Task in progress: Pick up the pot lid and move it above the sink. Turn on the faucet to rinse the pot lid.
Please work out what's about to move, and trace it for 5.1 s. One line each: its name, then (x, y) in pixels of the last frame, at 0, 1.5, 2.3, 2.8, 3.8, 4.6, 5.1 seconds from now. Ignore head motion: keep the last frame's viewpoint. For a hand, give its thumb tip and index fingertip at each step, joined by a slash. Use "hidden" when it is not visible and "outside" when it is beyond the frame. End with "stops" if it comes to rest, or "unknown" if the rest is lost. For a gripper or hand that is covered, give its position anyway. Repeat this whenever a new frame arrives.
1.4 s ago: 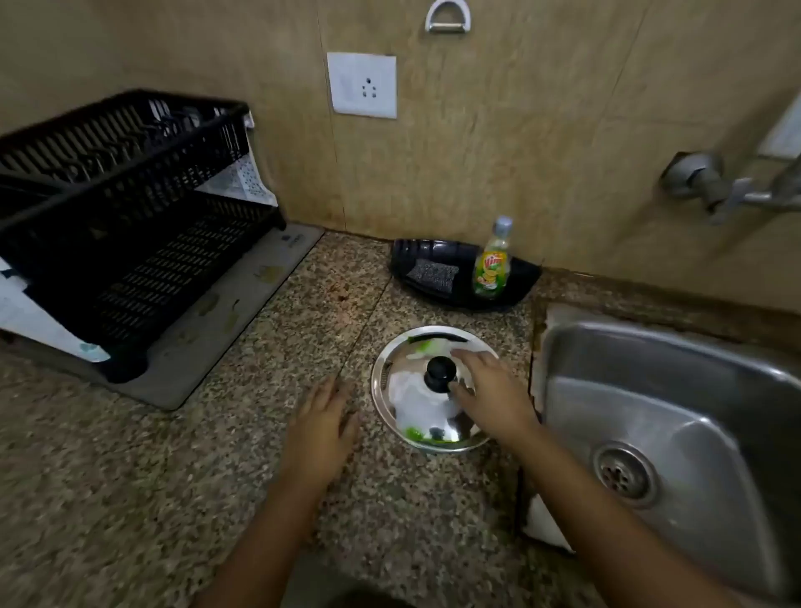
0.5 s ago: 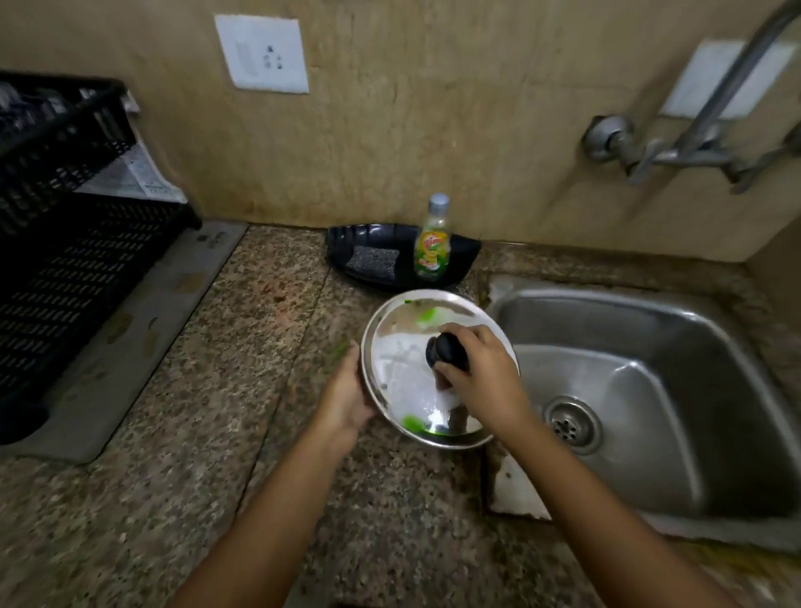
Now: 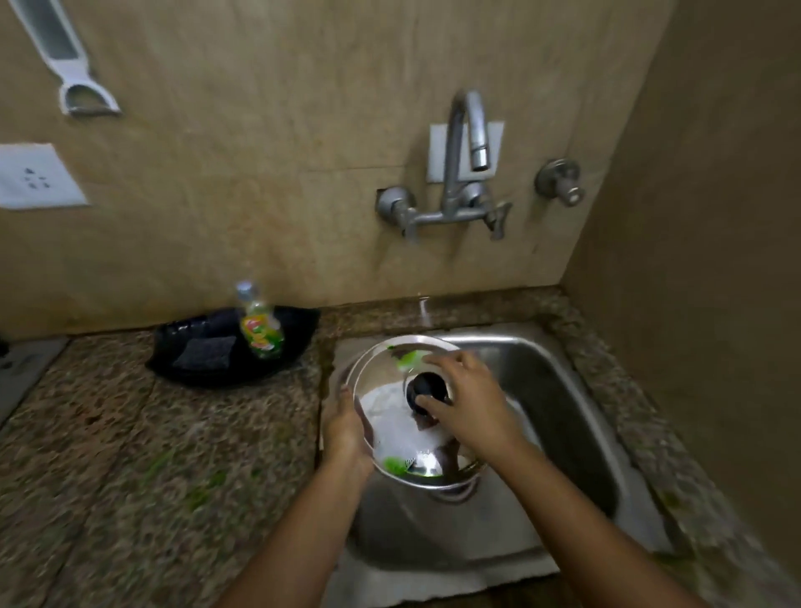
steel pot lid with black knob: (417, 411) (478, 336) (457, 329) (460, 328) (485, 324) (465, 350) (478, 350)
left hand: (351, 381)/(372, 387) (402, 307)/(422, 316) (390, 316)/(407, 328) (395, 311)/(416, 320) (413, 301)/(437, 306) (408, 301)/(424, 312) (416, 305)/(428, 316)
right hand: (421, 395)/(423, 360) (501, 241)/(499, 230) (480, 360)/(456, 332) (512, 324)/(504, 296) (430, 327)/(420, 296) (431, 298)/(415, 276) (452, 274)/(449, 288)

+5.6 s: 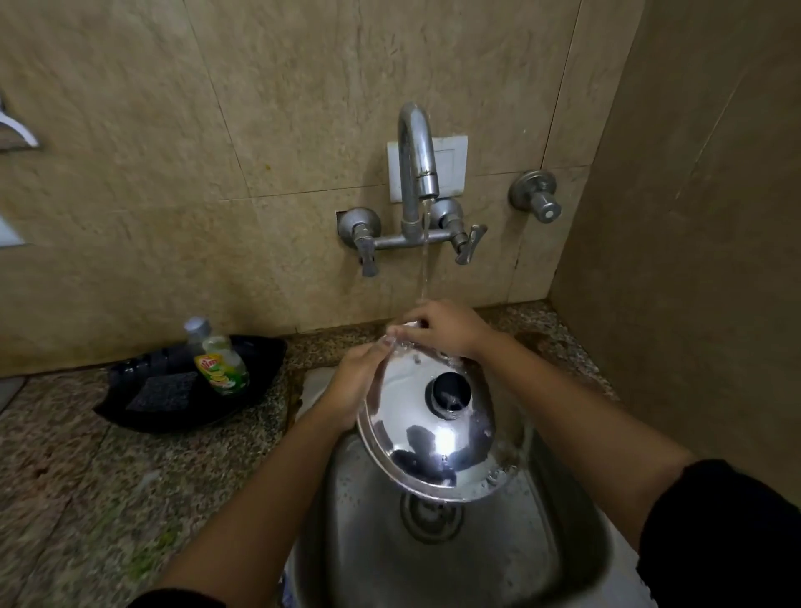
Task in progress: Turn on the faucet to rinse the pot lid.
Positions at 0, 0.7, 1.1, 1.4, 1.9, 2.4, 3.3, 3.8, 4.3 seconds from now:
steel pot lid with black knob: (441, 411) (407, 392) (404, 384) (404, 349) (416, 341) (429, 389) (427, 425) (424, 404) (432, 404)
left hand: (393, 332)/(404, 349) (326, 358)/(351, 376) (322, 359)/(345, 368) (329, 337)/(356, 349) (336, 330)/(362, 336) (357, 352)/(377, 366) (366, 404)/(388, 417) (358, 386)/(378, 396) (366, 379)/(390, 392)
right hand: (393, 327)/(401, 333) (439, 418)/(427, 374) (439, 423)/(416, 387) (462, 344)/(457, 316) (439, 372)/(440, 332) (465, 420)/(435, 393) (485, 394)/(482, 392) (447, 423)/(442, 382) (454, 397)/(460, 357)

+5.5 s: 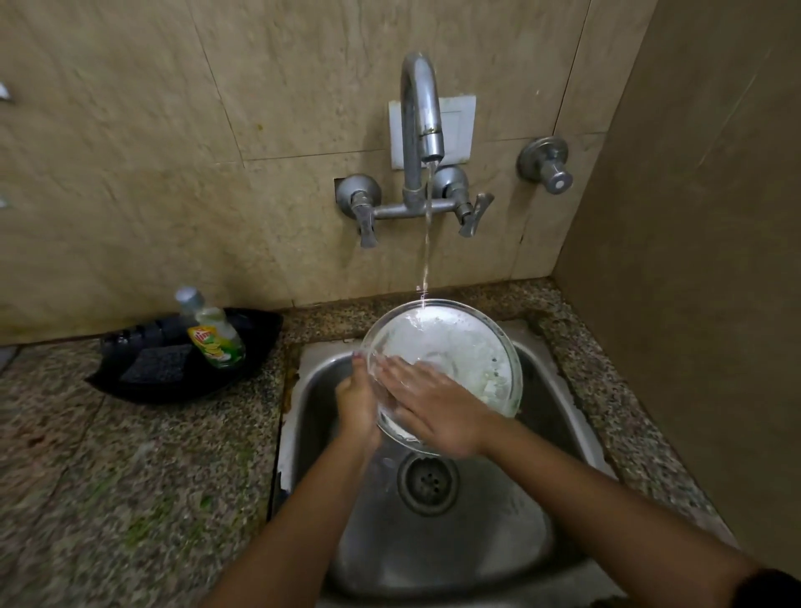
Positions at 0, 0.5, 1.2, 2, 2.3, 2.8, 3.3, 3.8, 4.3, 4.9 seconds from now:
steel pot lid with black knob: (441, 375) (428, 361) (441, 354) (449, 371) (433, 378) (431, 379) (429, 369) (445, 381) (444, 394) (439, 386)
left hand: (361, 352)/(388, 364) (350, 339)/(377, 353) (362, 332)/(388, 344) (371, 346)/(397, 360) (358, 354)/(383, 368) (357, 353)/(381, 367) (351, 342)/(375, 357) (401, 362)/(399, 358) (404, 354)/(406, 354) (399, 350)/(406, 337)
right hand: (395, 406)/(381, 361) (476, 237)/(479, 235) (480, 188)/(459, 216) (400, 349)/(411, 305) (441, 379)/(448, 331) (444, 369)/(454, 324) (442, 351)/(425, 345) (378, 316)/(388, 325) (402, 293)/(421, 322) (390, 314)/(398, 321)

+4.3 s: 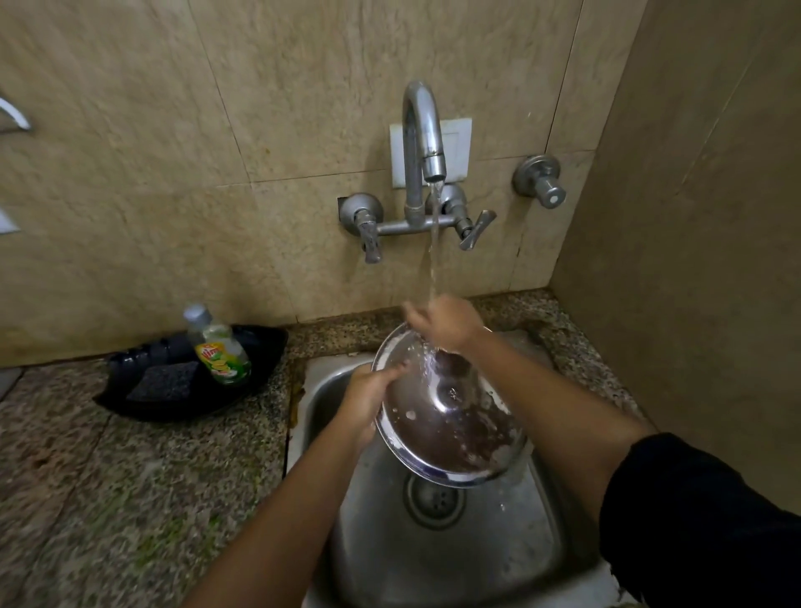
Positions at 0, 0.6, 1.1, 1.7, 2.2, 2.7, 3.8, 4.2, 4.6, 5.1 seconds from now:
steel pot lid with black knob: (451, 404) (445, 396) (445, 389) (441, 388) (432, 389) (422, 368) (440, 402) (434, 401) (446, 392) (436, 376)
left hand: (410, 365)/(412, 366) (406, 361)/(412, 348) (411, 351)/(414, 344) (397, 346)/(408, 347) (363, 335)/(386, 351) (350, 335)/(379, 351) (336, 378)/(363, 390) (362, 369)/(384, 378) (383, 343)/(400, 354) (391, 320)/(396, 331)
right hand: (406, 306)/(425, 334) (396, 326)/(404, 333) (399, 308)/(407, 316) (423, 306)/(424, 310) (463, 315)/(473, 347) (407, 415)/(398, 368) (474, 357)/(466, 369) (484, 363)/(470, 369) (400, 331)/(393, 323) (412, 301)/(426, 310)

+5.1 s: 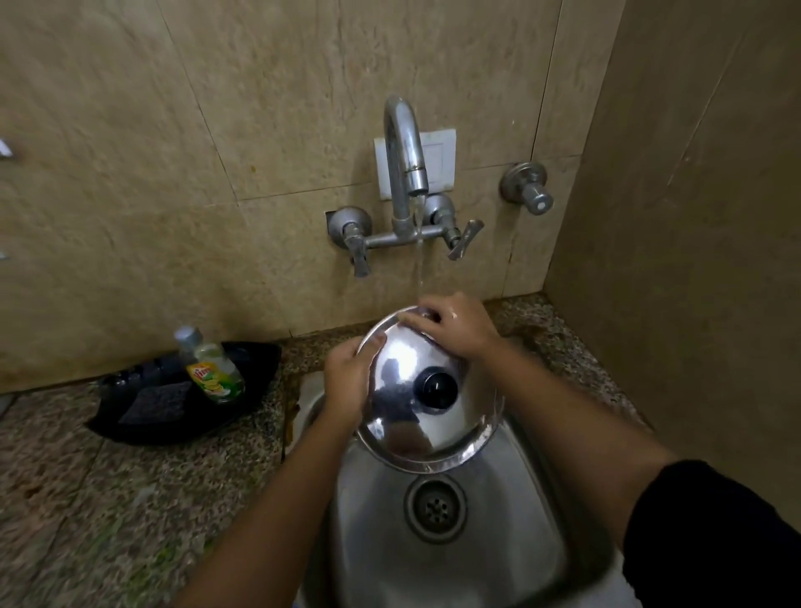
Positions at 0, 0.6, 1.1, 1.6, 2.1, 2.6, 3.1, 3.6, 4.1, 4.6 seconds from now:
steel pot lid with black knob: (429, 389) (425, 393) (424, 400) (436, 393) (425, 371) (401, 371) (422, 381) (452, 380) (425, 390) (437, 341)
left hand: (381, 333)/(387, 344) (392, 338)/(394, 350) (383, 344)/(388, 358) (375, 344)/(392, 360) (355, 331)/(375, 352) (325, 338)/(344, 353) (346, 351)/(391, 364) (391, 342)/(408, 353) (362, 356)/(382, 364) (367, 346)/(379, 344)
right hand: (402, 313)/(417, 322) (394, 319)/(410, 324) (396, 323)/(420, 332) (432, 303)/(439, 316) (425, 428)/(403, 394) (475, 362)/(462, 333) (448, 337)/(450, 318) (478, 331)/(482, 317) (479, 419)/(453, 399) (491, 327)/(484, 313)

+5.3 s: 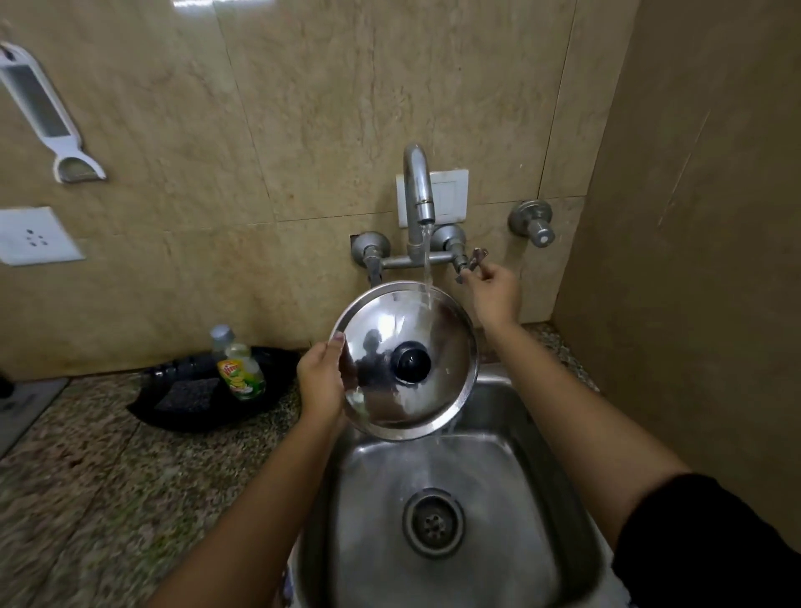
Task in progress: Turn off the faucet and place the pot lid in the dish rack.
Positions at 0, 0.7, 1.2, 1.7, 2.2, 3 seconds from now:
steel pot lid with black knob: (404, 360) (410, 361) (409, 370) (199, 350) outside outside
left hand: (339, 336)/(347, 355) (344, 340)/(357, 357) (322, 368)/(339, 366) (92, 361)/(121, 358) outside outside
right hand: (462, 270)/(462, 276) (473, 304)/(460, 306) (485, 342)/(469, 335) (279, 332)/(263, 326) outside outside

